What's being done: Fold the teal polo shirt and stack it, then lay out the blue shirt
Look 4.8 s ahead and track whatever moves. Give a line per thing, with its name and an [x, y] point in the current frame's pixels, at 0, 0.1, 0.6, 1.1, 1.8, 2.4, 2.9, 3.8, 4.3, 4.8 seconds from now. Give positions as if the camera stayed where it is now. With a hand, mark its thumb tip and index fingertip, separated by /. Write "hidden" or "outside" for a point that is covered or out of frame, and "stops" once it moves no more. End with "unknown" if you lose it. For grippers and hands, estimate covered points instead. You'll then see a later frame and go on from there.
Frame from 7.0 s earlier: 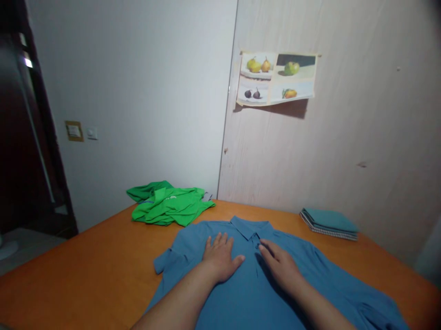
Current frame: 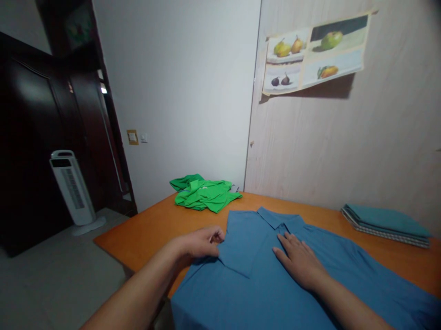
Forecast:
teal-blue polo shirt: [267, 277] [267, 276] [263, 268] [269, 263] [273, 261] [280, 271] stops
left hand: [216, 256]/[224, 245] [211, 258]/[221, 249] [226, 229]/[221, 231] [235, 216]/[232, 214] [240, 218]/[237, 216] [256, 232]/[242, 220] [267, 243]/[250, 228] [254, 253]/[244, 235] stops

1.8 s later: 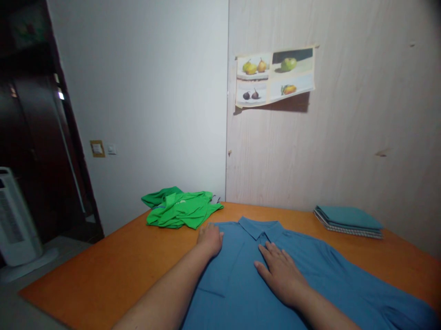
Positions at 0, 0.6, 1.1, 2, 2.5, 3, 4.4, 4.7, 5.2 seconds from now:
teal-blue polo shirt: [251, 286] [255, 305] stops
left hand: [222, 232]/[219, 230] [238, 247]/[224, 234] [248, 259]/[232, 242] [235, 273]/[225, 252] [235, 273]/[225, 251] [235, 273]/[225, 251] [281, 286]/[274, 261] [282, 286]/[275, 261] unknown

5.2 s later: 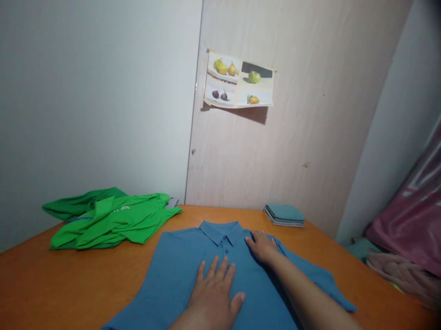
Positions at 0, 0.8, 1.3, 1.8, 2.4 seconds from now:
teal-blue polo shirt: [240, 286] [240, 286] [245, 313] [248, 319] [243, 313]
right hand: [247, 239]/[251, 232] [315, 254]/[320, 261] [320, 258]/[324, 263] [284, 242]/[288, 246] [280, 244]/[283, 255]

